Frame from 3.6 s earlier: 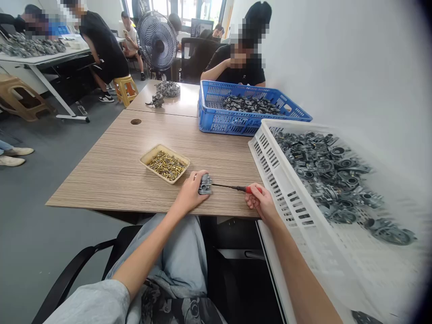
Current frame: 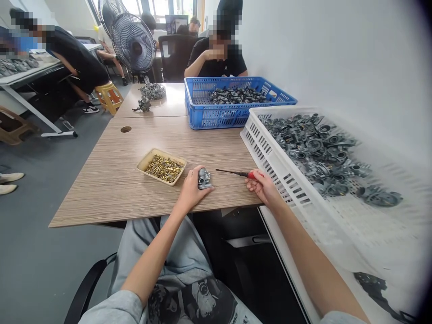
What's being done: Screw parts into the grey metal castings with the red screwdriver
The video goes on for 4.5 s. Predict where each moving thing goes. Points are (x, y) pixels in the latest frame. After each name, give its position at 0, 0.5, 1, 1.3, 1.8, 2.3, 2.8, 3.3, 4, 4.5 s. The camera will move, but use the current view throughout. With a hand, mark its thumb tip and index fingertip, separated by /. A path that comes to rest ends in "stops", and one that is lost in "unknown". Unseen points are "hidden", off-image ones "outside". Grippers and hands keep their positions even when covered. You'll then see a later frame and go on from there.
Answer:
grey metal casting: (204, 179) (204, 180) (203, 180) (203, 179) (206, 177) (205, 178) (207, 174) (212, 167) (207, 172) (202, 182)
left hand: (213, 187)/(205, 168) (212, 188)/(205, 168) (211, 186)/(203, 166) (211, 187)/(204, 165) (210, 185)/(202, 164) (211, 186)/(202, 167) (211, 179)/(200, 164) (216, 168)/(210, 166) (212, 178)/(210, 163) (207, 187)/(203, 169)
right hand: (253, 172)/(252, 176) (248, 175)/(246, 177) (248, 175)/(244, 178) (246, 176)/(242, 178) (251, 173)/(247, 176) (252, 173)/(248, 175) (253, 172)/(249, 175) (257, 169)/(253, 172) (254, 171)/(248, 172) (247, 178)/(240, 177)

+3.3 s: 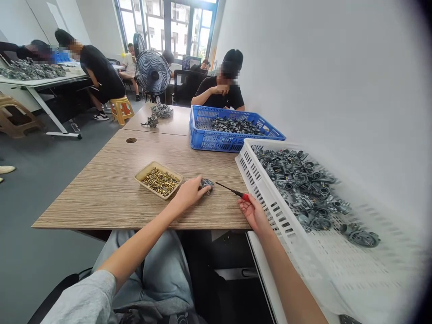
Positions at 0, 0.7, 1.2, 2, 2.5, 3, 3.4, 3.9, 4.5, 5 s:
grey metal casting: (207, 185) (201, 190) (195, 199) stops
red-handled screwdriver: (239, 193) (235, 195) (229, 200) stops
left hand: (210, 187)/(204, 184) (205, 196)/(205, 182) (199, 205)/(198, 186) stops
right hand: (248, 193)/(244, 196) (244, 195)/(239, 195) (238, 200)/(231, 199) (232, 203)/(228, 201) (237, 200)/(230, 198) (237, 199)/(230, 198) (235, 201)/(230, 199) (234, 202)/(232, 201) stops

